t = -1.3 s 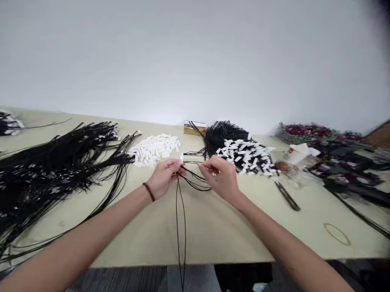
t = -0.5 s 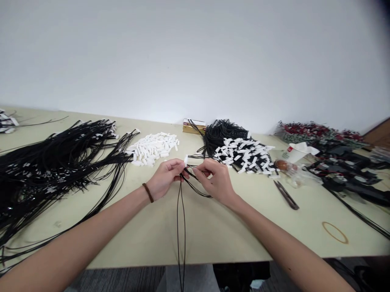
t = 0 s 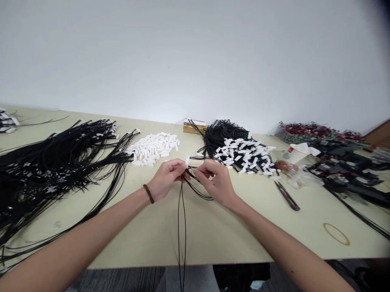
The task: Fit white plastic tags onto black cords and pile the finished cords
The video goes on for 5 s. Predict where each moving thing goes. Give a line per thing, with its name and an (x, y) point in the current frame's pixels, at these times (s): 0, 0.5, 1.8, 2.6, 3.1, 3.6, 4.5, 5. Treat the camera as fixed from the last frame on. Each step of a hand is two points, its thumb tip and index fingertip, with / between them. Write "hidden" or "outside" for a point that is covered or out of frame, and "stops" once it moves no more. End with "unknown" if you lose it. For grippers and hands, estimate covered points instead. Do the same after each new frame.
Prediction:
black cord bundle with white tag: (191, 178) (192, 178) (190, 172) (192, 172) (193, 173) (194, 178) (195, 180) (194, 164)
left hand: (190, 165)/(188, 170) (190, 166)/(190, 172) (186, 160)/(185, 165) (184, 160)/(182, 165) (184, 159)/(183, 165) (190, 165)/(189, 171) (192, 167)/(191, 174) (179, 159)/(181, 163)
right hand: (196, 170)/(200, 178) (196, 170)/(200, 178) (196, 170)/(189, 170) (205, 168)/(199, 168) (206, 167)/(201, 167) (198, 171)/(197, 175) (197, 172)/(198, 178) (186, 184)/(178, 187)

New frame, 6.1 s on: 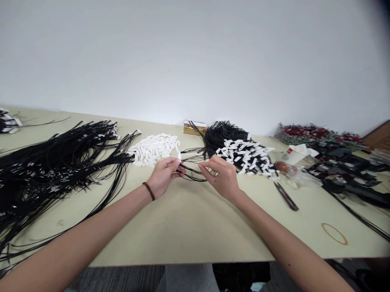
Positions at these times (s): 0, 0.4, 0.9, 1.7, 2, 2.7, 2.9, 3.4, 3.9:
black cord bundle with white tag: (194, 166) (193, 166) (195, 171) (196, 175) (194, 171) (197, 141) (214, 139) (247, 113) hidden
left hand: (184, 161)/(182, 165) (182, 160)/(181, 164) (186, 163)/(186, 167) (191, 166)/(192, 173) (188, 164)/(189, 170) (162, 148)/(161, 147) (165, 153)/(165, 151) (190, 169)/(192, 164) (189, 167)/(192, 165)
right hand: (203, 166)/(201, 169) (201, 169)/(199, 172) (202, 165)/(201, 169) (197, 169)/(196, 173) (196, 168)/(193, 162) (244, 129)/(233, 131) (295, 112)/(280, 123) (315, 51)/(303, 68) unknown

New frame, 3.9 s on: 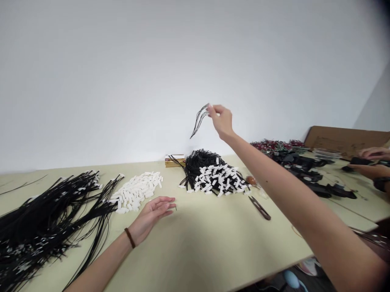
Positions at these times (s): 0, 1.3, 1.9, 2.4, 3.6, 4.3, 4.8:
bunch of long black cords: hidden hidden hidden (92, 211) (96, 217) (88, 202) (141, 202)
left hand: (169, 204)/(173, 201) (142, 200)/(144, 196) (124, 200)/(118, 200) (122, 199)/(119, 200) (100, 203)/(100, 205) (93, 193)/(93, 192) (156, 193)/(158, 197)

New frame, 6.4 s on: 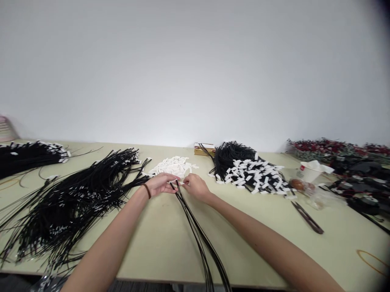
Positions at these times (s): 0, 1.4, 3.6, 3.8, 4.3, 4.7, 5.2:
bunch of long black cords: (196, 227) (210, 240) (211, 226) stops
small white plastic tag: (183, 181) (201, 189) (196, 177) stops
left hand: (180, 179)/(181, 180) (198, 186)/(199, 191) (197, 181)/(196, 185) stops
right hand: (184, 184)/(184, 185) (200, 185)/(203, 187) (245, 156)/(241, 154) (215, 179)/(212, 179) (213, 185)/(214, 188) (212, 187)/(211, 188) (213, 187)/(209, 187)

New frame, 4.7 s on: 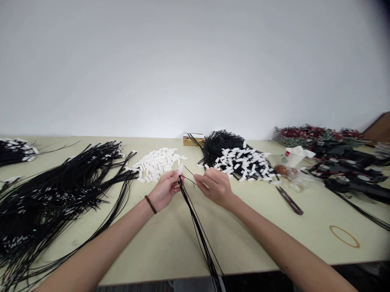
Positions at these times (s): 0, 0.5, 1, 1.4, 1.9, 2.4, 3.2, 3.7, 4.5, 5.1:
small white plastic tag: (180, 169) (181, 169) (185, 173) (188, 175) (187, 174) (185, 171) (189, 176) (189, 176) (184, 172) (180, 169)
left hand: (183, 172)/(182, 177) (183, 172)/(182, 177) (186, 175)/(183, 181) (189, 177)/(186, 185) (187, 177)/(185, 183) (185, 174)/(184, 181) (189, 178)/(186, 186) (190, 179)/(187, 186) (185, 175)/(184, 181) (182, 173)/(181, 177)
right hand: (198, 179)/(197, 181) (199, 179)/(195, 179) (196, 177)/(197, 180) (195, 178)/(192, 182) (195, 176)/(191, 176) (191, 186)/(185, 184) (190, 189)/(185, 187) (191, 189)/(186, 188) (213, 157)/(210, 161) (202, 170)/(203, 177)

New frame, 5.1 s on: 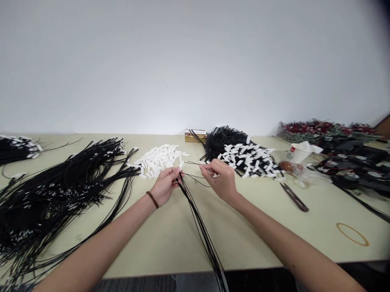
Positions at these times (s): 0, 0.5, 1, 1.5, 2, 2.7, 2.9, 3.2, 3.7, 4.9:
small white plastic tag: (181, 165) (183, 165) (183, 165) (182, 164) (183, 165) (190, 172) (191, 171) (186, 167) (186, 167) (180, 164)
left hand: (183, 169)/(182, 174) (184, 169)/(184, 174) (184, 169)/(184, 174) (184, 168)/(183, 173) (185, 169)/(183, 175) (192, 175)/(189, 181) (191, 174)/(189, 180) (186, 171)/(186, 176) (188, 171)/(186, 176) (183, 169)/(182, 172)
right hand: (204, 166)/(205, 174) (202, 169)/(207, 178) (201, 169)/(207, 179) (204, 168)/(210, 178) (202, 168)/(206, 177) (200, 175)/(199, 179) (199, 173)/(197, 178) (196, 180)/(187, 178) (192, 185)/(185, 186) (205, 169)/(205, 172)

